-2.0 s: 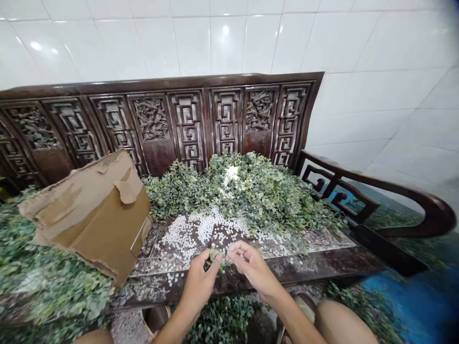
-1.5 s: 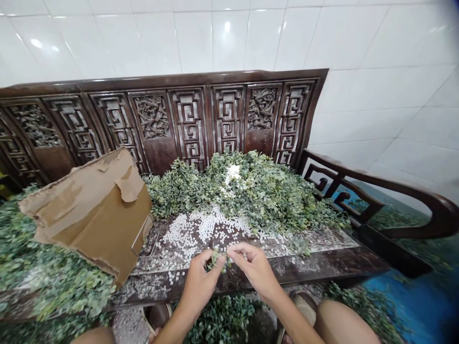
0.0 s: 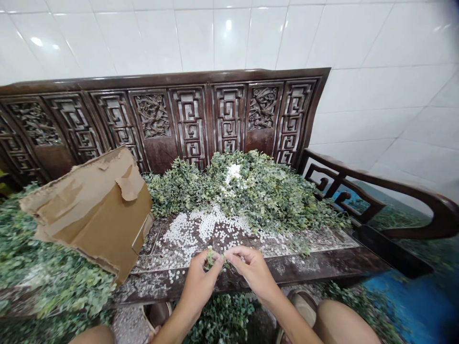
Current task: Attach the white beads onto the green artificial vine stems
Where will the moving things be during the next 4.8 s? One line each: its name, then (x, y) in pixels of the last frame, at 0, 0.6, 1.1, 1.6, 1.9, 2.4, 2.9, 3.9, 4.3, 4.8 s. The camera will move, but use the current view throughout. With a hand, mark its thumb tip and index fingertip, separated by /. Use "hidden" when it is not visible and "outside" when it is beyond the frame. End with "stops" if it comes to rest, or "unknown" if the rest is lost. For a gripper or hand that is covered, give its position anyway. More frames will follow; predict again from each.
left hand: (223, 255)/(222, 265) (221, 250)/(222, 259) (226, 258)/(220, 254) (221, 255)/(220, 257) (221, 251)/(220, 264) (222, 256)/(220, 264) (221, 256)/(219, 264) (220, 256)/(218, 268) stops
right hand: (227, 254)/(223, 258) (230, 247)/(226, 251) (235, 248)/(233, 249) (232, 246)/(231, 257) (230, 253)/(226, 251) (225, 256)/(220, 256) stops

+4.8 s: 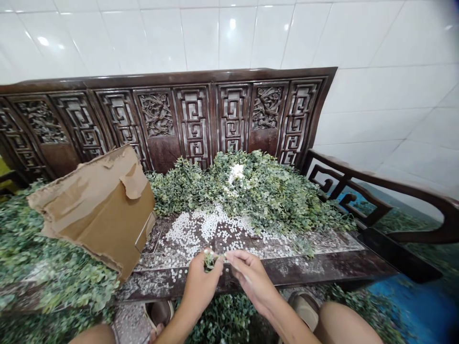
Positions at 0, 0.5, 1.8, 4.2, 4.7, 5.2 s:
green artificial vine sprig: hidden hidden hidden (211, 221) (216, 222) (220, 228)
left hand: (223, 255)/(220, 267) (222, 257)/(220, 268) (205, 212)/(203, 207) unknown
right hand: (228, 256)/(225, 258) (226, 256)/(222, 255) (229, 236)/(236, 251) (213, 219)/(213, 228) (219, 221)/(226, 229) (221, 229)/(227, 240)

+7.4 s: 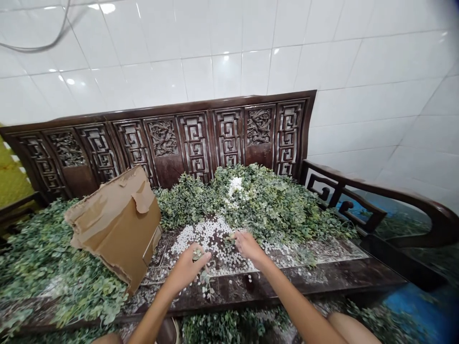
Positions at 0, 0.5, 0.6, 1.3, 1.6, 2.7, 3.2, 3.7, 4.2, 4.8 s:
green artificial vine sprig: (201, 262) (213, 271) (215, 269) (214, 256) (214, 252) (207, 255) (206, 256) (206, 257) (207, 255) (212, 256)
left hand: (212, 254)/(205, 259) (220, 264)/(215, 266) (221, 265)/(214, 264) (217, 265)/(216, 243) (215, 254)/(210, 247) (211, 251)/(214, 255) (211, 254)/(211, 257) (211, 253)/(210, 257) (212, 250)/(208, 248) (215, 256)/(213, 256)
right hand: (233, 229)/(229, 237) (224, 252)/(222, 251) (224, 251)/(222, 250) (220, 246)/(219, 249) (221, 243)/(224, 250) (216, 246)/(215, 250) (215, 247)/(214, 250) (215, 249)/(213, 251) (220, 245)/(220, 248) (221, 245)/(222, 247)

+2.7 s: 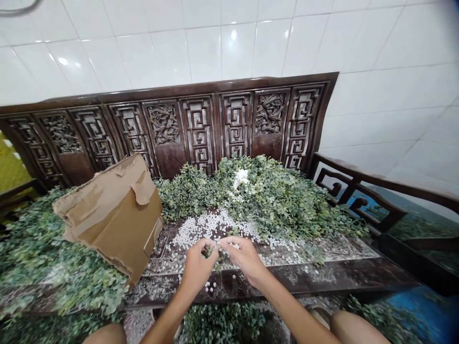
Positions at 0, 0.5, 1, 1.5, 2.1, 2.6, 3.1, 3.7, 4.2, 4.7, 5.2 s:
left hand: (215, 248)/(218, 251) (215, 250)/(215, 254) (215, 249)/(215, 254) (217, 246)/(212, 244) (220, 253)/(217, 252) (218, 247)/(219, 246) (220, 249)/(218, 245) (216, 247)/(218, 251) stops

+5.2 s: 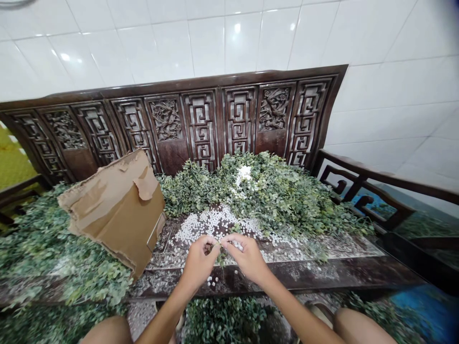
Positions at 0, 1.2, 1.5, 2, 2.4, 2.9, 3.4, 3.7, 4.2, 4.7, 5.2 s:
green artificial vine sprig: (219, 250) (213, 242) (213, 244) (213, 248) (210, 247) stops
left hand: (220, 245)/(220, 249) (219, 239)/(212, 239) (224, 243)/(224, 245) (223, 246)/(226, 246) (219, 242)/(223, 248) (220, 244)/(221, 252) (220, 242)/(222, 249) (220, 241)/(222, 249) (219, 239)/(221, 247) (219, 240)/(221, 246) (220, 241)/(221, 251)
right hand: (224, 242)/(218, 243) (233, 234)/(234, 239) (226, 239)/(227, 249) (226, 242)/(224, 244) (226, 241)/(223, 242) (226, 241)/(221, 244) (224, 240)/(221, 248) (225, 241)/(222, 247) stops

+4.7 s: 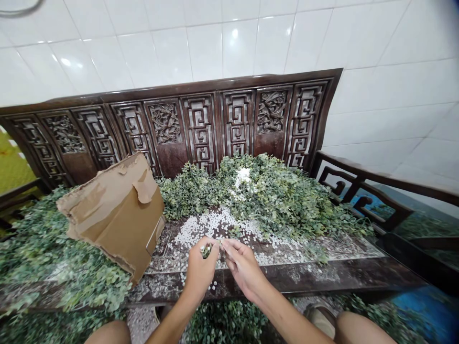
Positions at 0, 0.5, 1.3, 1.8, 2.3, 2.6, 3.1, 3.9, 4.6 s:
green artificial vine sprig: (235, 231) (235, 231) (235, 231) (238, 228) (231, 227) (223, 238) (218, 245) (217, 246) (218, 250)
left hand: (218, 243)/(221, 249) (219, 244)/(220, 254) (253, 337)/(249, 309) (237, 234)/(238, 231) (232, 229)/(228, 229) (226, 239)/(225, 237) (225, 241)/(227, 244) (224, 243)/(226, 246) (225, 248)/(227, 251)
right hand: (223, 242)/(222, 246) (223, 244)/(220, 248) (249, 239)/(254, 234) (253, 236)/(255, 232) (245, 227)/(246, 229) (232, 235)/(231, 233) (230, 239)/(228, 238) (230, 242)/(228, 238) (229, 245)/(229, 244)

